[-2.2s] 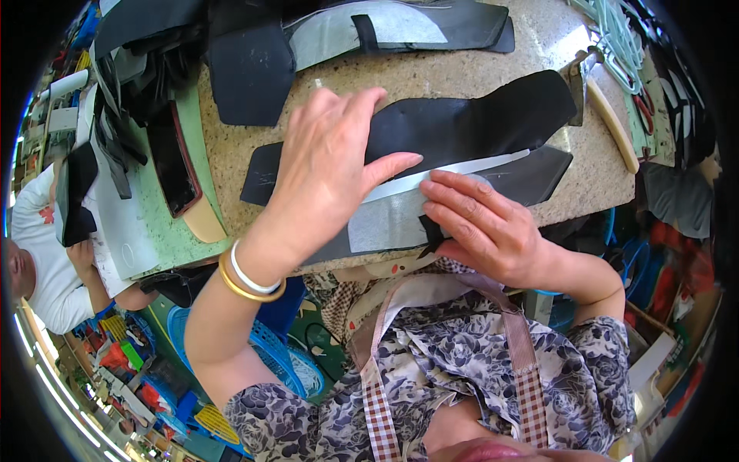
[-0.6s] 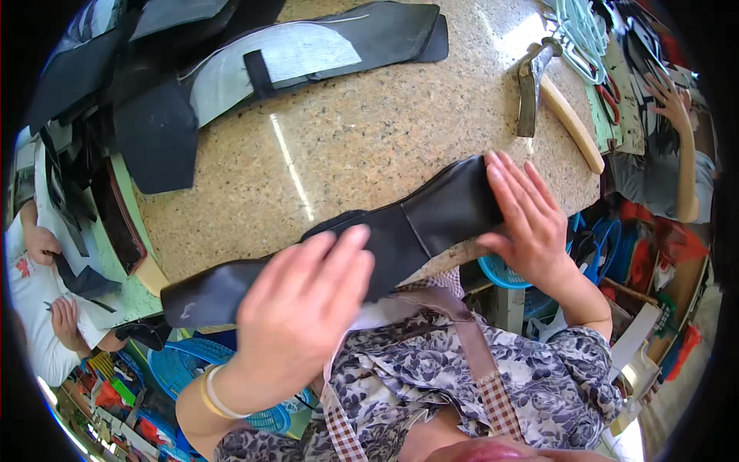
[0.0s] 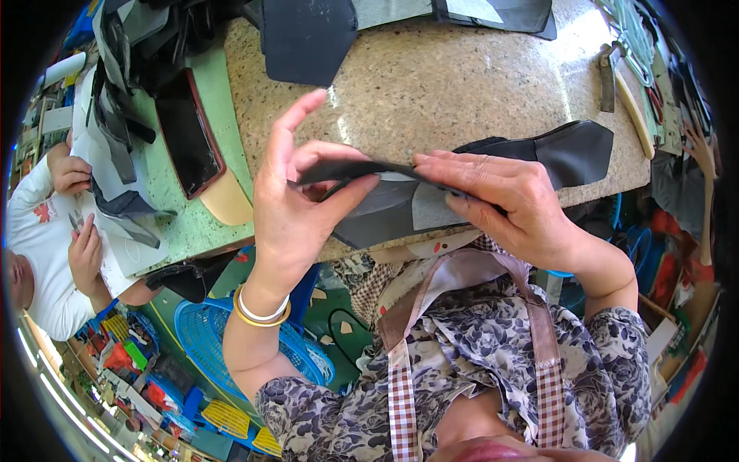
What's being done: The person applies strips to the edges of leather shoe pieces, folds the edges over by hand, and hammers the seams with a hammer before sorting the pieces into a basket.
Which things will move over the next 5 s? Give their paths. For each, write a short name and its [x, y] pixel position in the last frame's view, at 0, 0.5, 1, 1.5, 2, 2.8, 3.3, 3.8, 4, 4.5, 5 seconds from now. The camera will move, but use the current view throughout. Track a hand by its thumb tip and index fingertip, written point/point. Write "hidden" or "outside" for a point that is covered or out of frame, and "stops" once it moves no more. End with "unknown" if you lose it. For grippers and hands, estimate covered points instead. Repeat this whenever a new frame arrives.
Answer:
black leather shoe piece: [445, 191] [470, 177] [468, 162] [456, 169] [435, 268] [431, 267] stops
black leather shoe piece: hidden hidden hidden hidden outside outside hidden [425, 209] stops
left hand: [367, 182]/[312, 95] [310, 207]/[320, 184] [449, 214]/[472, 180] [450, 228]/[469, 204] [471, 76]/[498, 58] outside unknown
right hand: [453, 199]/[429, 167] [451, 231]/[418, 191] [493, 220]/[489, 178] [499, 221]/[475, 183] [500, 264]/[486, 255] outside outside unknown

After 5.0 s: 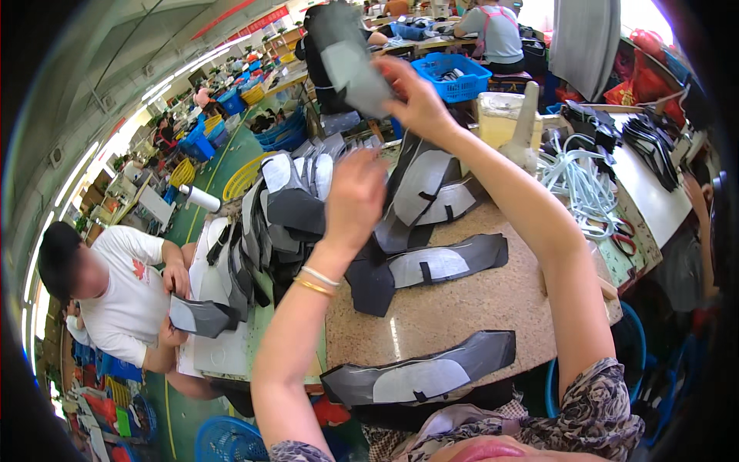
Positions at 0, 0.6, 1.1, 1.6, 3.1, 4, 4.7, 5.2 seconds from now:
black leather shoe piece: [421, 375] [421, 375] [421, 375] [437, 382] [484, 399] [458, 408] [456, 406] [451, 406]
black leather shoe piece: [349, 64] [353, 170] [408, 311] [438, 273] stops
wooden-handled hammer: [607, 289] [607, 289] [607, 289] [558, 262] [541, 357] [524, 383] [514, 396] [504, 393]
left hand: [380, 183]/[387, 160] [371, 172]/[350, 156] [375, 310]/[381, 284] [466, 353]/[470, 320] [482, 368]/[485, 357] [462, 383]/[468, 367] [450, 389]/[466, 374] [429, 387]/[441, 376]
right hand: [382, 103]/[376, 61] [432, 129]/[432, 124] [473, 278]/[428, 270] [567, 272]/[560, 246] [518, 366]/[513, 341] [505, 379]/[496, 356] [493, 378]/[487, 353] [482, 377]/[469, 353]

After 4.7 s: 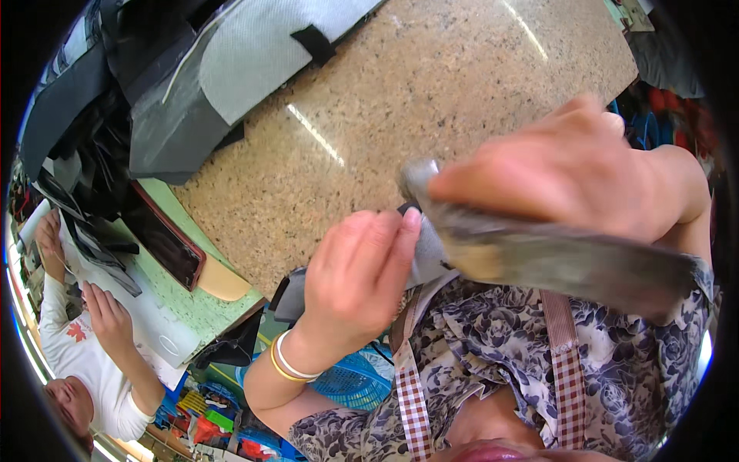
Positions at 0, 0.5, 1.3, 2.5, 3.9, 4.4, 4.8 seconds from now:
black leather shoe piece: [425, 248] [411, 258] [430, 242] [410, 201] [398, 229] [416, 222] [377, 240]
wooden-handled hammer: [525, 252] [510, 259] [507, 245] [504, 7] outside stops
thin white strip: hidden hidden hidden hidden [386, 202] [408, 193] [375, 208]
left hand: [401, 249]/[416, 221] [364, 266]/[372, 242] [372, 256]/[370, 235] [356, 271]/[385, 228] [331, 242]/[328, 222] [334, 247]/[365, 208] [322, 240]/[284, 223]
right hand: [476, 237]/[443, 187] [452, 246]/[398, 202] [453, 231]/[414, 187] outside [452, 168]/[442, 156] [498, 132]/[502, 109] [435, 246]/[396, 229]

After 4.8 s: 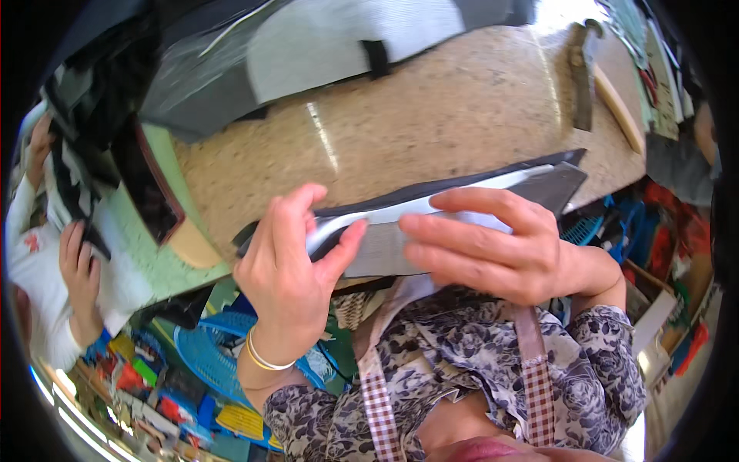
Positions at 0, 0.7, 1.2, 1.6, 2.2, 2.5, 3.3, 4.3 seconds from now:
black leather shoe piece: [398, 237] [392, 236] [393, 213] [414, 216] [424, 207] [398, 223] [364, 250] [408, 213]
thin white strip: [416, 208] [384, 196] [430, 181] [513, 167] hidden hidden hidden hidden
left hand: [339, 223]/[313, 196] [396, 274]/[391, 252] [380, 159]/[365, 124] [406, 253]/[406, 235] [466, 243]/[467, 236] [456, 246]/[463, 214] [284, 243]/[298, 215] [382, 263]/[405, 234]
right hand: [458, 256]/[440, 234] [470, 238]/[434, 184] [438, 251]/[424, 214] [484, 242]/[478, 221] [539, 201]/[529, 181] [514, 215]/[529, 142] [393, 262]/[352, 228] [469, 246]/[437, 218]

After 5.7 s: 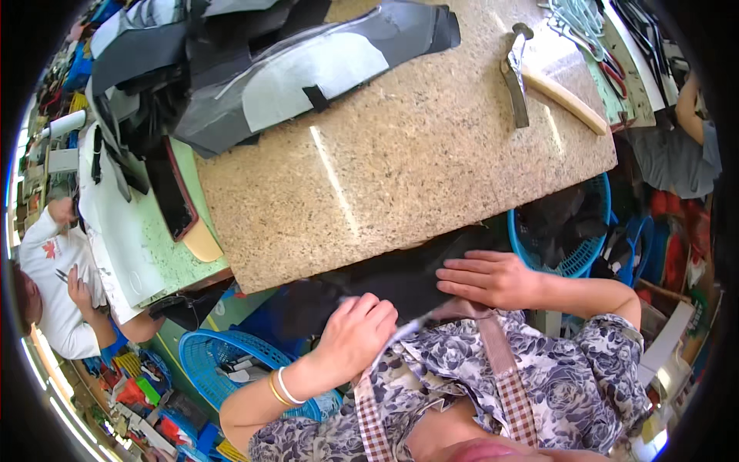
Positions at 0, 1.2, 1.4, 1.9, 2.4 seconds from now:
black leather shoe piece: [387, 283] [430, 258] stops
black leather shoe piece: [314, 72] [403, 222] [408, 225] [407, 225] [404, 238]
wooden-handled hammer: [536, 83] [544, 216] [534, 201] [529, 186] [509, 212]
left hand: [390, 328]/[389, 319] [435, 191]/[452, 163] [436, 195]/[455, 162] [429, 202]/[437, 178] [415, 213]/[425, 187]
right hand: [469, 293]/[444, 280] [527, 216]/[514, 178] [527, 209]/[505, 167] [522, 208]/[498, 159] [502, 221]/[481, 183]

